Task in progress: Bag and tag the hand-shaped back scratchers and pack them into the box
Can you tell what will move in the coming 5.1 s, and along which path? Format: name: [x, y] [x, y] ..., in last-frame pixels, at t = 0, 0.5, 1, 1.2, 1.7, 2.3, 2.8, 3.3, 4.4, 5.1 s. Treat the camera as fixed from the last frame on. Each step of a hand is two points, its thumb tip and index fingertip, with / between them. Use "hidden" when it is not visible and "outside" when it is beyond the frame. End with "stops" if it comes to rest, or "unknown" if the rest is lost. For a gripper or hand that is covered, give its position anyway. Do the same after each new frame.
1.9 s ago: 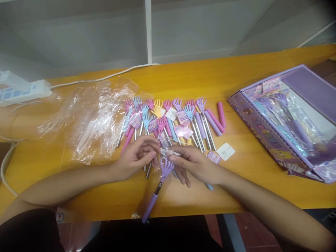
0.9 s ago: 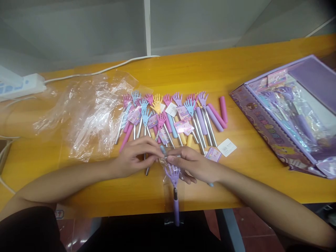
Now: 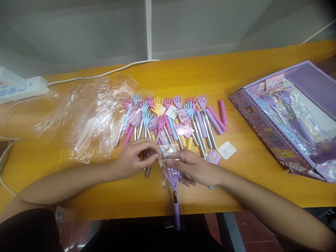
purple back scratcher in clear bag: [175, 194] [176, 198] [176, 205] [175, 202] [163, 190] stops
pink printed tag: [184, 130] [184, 130] [184, 130] [184, 130] [184, 130] [179, 127] [183, 131] [192, 123] [175, 135] [169, 138]
left hand: [159, 156]/[161, 156] [149, 145]/[149, 147] [152, 151]/[161, 156] [160, 164]/[168, 158] [152, 149]/[162, 141] [154, 153]/[165, 141] [155, 156]/[165, 139] [153, 154]/[163, 137] [149, 156]/[167, 137] [142, 150]/[168, 138]
right hand: [164, 162]/[177, 174] [162, 169]/[174, 179] [168, 154]/[169, 159] [169, 150]/[171, 154] [183, 132]/[180, 128] [179, 134]/[176, 122] [178, 137]/[181, 127] [191, 127]/[197, 122] [183, 138]/[189, 135] [180, 140]/[179, 136]

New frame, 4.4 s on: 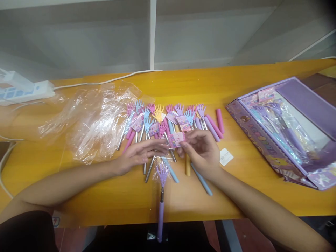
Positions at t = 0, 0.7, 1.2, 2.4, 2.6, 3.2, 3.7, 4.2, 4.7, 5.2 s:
pink printed tag: [177, 140] [172, 143] [169, 147] [167, 152] [167, 152] [167, 152] [168, 153] [164, 155] stops
left hand: [151, 160]/[168, 142] [145, 154]/[169, 143] [144, 152]/[167, 148] [141, 151]/[167, 141] [141, 151]/[167, 141] [142, 151]/[169, 140] [158, 160]/[167, 141] [160, 161]/[164, 155] stops
right hand: [183, 144]/[189, 141] [180, 145]/[179, 141] [179, 146]/[173, 143] [178, 152]/[169, 148] [179, 153]/[170, 148] [176, 151]/[176, 136] [173, 153]/[171, 146] [172, 158]/[164, 156] [173, 161]/[164, 159] [172, 161]/[165, 160]

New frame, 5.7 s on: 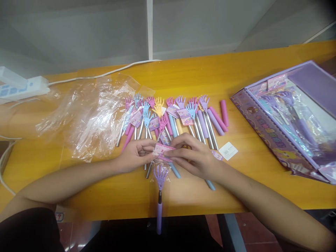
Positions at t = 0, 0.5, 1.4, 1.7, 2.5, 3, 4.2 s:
purple back scratcher in clear bag: [160, 195] [160, 195] [159, 194] [159, 194] [156, 187] [158, 196] [162, 198]
pink printed tag: [163, 153] [164, 152] [163, 152] [163, 152] [161, 144] [164, 154] [164, 156]
left hand: [160, 157]/[163, 150] [160, 156]/[162, 151] [159, 156]/[162, 150] [159, 156]/[162, 151] [158, 148]/[161, 142] [159, 156]/[163, 146] [153, 162]/[168, 164]
right hand: [173, 158]/[166, 156] [174, 159]/[166, 156] [174, 159]/[166, 156] [174, 159]/[166, 157] [179, 156]/[168, 148] [170, 154]/[179, 168] [171, 155]/[179, 169]

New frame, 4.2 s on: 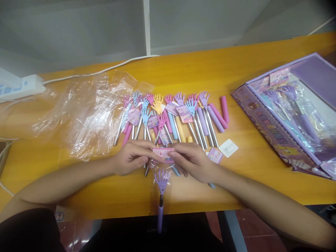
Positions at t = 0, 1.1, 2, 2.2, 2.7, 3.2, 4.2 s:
purple back scratcher in clear bag: [161, 197] [168, 189] [163, 157] [151, 143] [204, 76] [294, 113] [292, 112]
pink printed tag: [163, 155] [171, 145] [164, 109] [125, 97] [167, 35] [270, 82] [276, 78]
left hand: [152, 161]/[167, 162] [147, 151]/[162, 149] [162, 175]/[162, 168] [158, 160]/[158, 153] [153, 155]/[162, 156] [153, 155]/[160, 160] [155, 157]/[158, 164]
right hand: [170, 153]/[178, 167] [177, 143]/[185, 157] [186, 133]/[180, 124] [170, 164]/[164, 150] [240, 109]/[236, 102] [325, 126]/[324, 137] [193, 116]/[187, 116]

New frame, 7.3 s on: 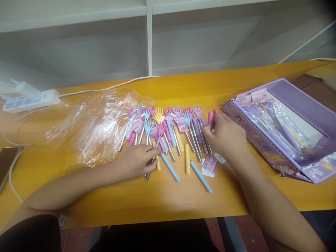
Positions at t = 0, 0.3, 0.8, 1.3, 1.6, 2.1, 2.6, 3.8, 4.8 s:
pink back scratcher with metal shaft: [156, 148] [156, 152] [141, 140] [133, 138] [134, 139] [137, 142] [140, 148] [149, 154] [146, 148]
pink foam handle grip: [211, 120] [196, 130] [179, 150] [181, 143] [182, 143] [180, 146] [179, 148] [180, 150] [176, 141]
left hand: [154, 159]/[161, 154] [155, 158]/[160, 156] [153, 146]/[139, 137] [146, 140]/[137, 138] [146, 141]/[138, 139] [149, 145]/[142, 144] [144, 142]/[145, 144] [148, 151]/[142, 165] unknown
right hand: [207, 122]/[210, 126] [193, 134]/[197, 138] [177, 154]/[170, 153] [182, 151]/[173, 147] [183, 150]/[174, 146] [183, 153]/[174, 147] [183, 155]/[173, 152] [180, 158]/[178, 159] [187, 147]/[183, 144]

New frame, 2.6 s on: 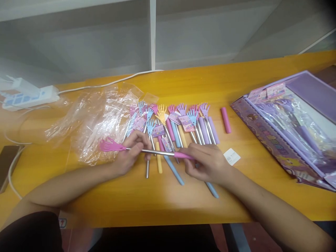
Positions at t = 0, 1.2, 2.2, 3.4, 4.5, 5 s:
pink back scratcher with metal shaft: [141, 150] [151, 157] [148, 149] [149, 146] [146, 155] [146, 156]
pink foam handle grip: [187, 156] [188, 160] [184, 147] [180, 153] [171, 159] [168, 161]
left hand: [145, 144]/[147, 146] [150, 154]/[143, 168] unknown
right hand: [188, 158]/[178, 154] [184, 161]/[183, 161] [192, 149]/[188, 145] [186, 157]/[183, 151] [177, 164]/[175, 157] [176, 166]/[172, 160]

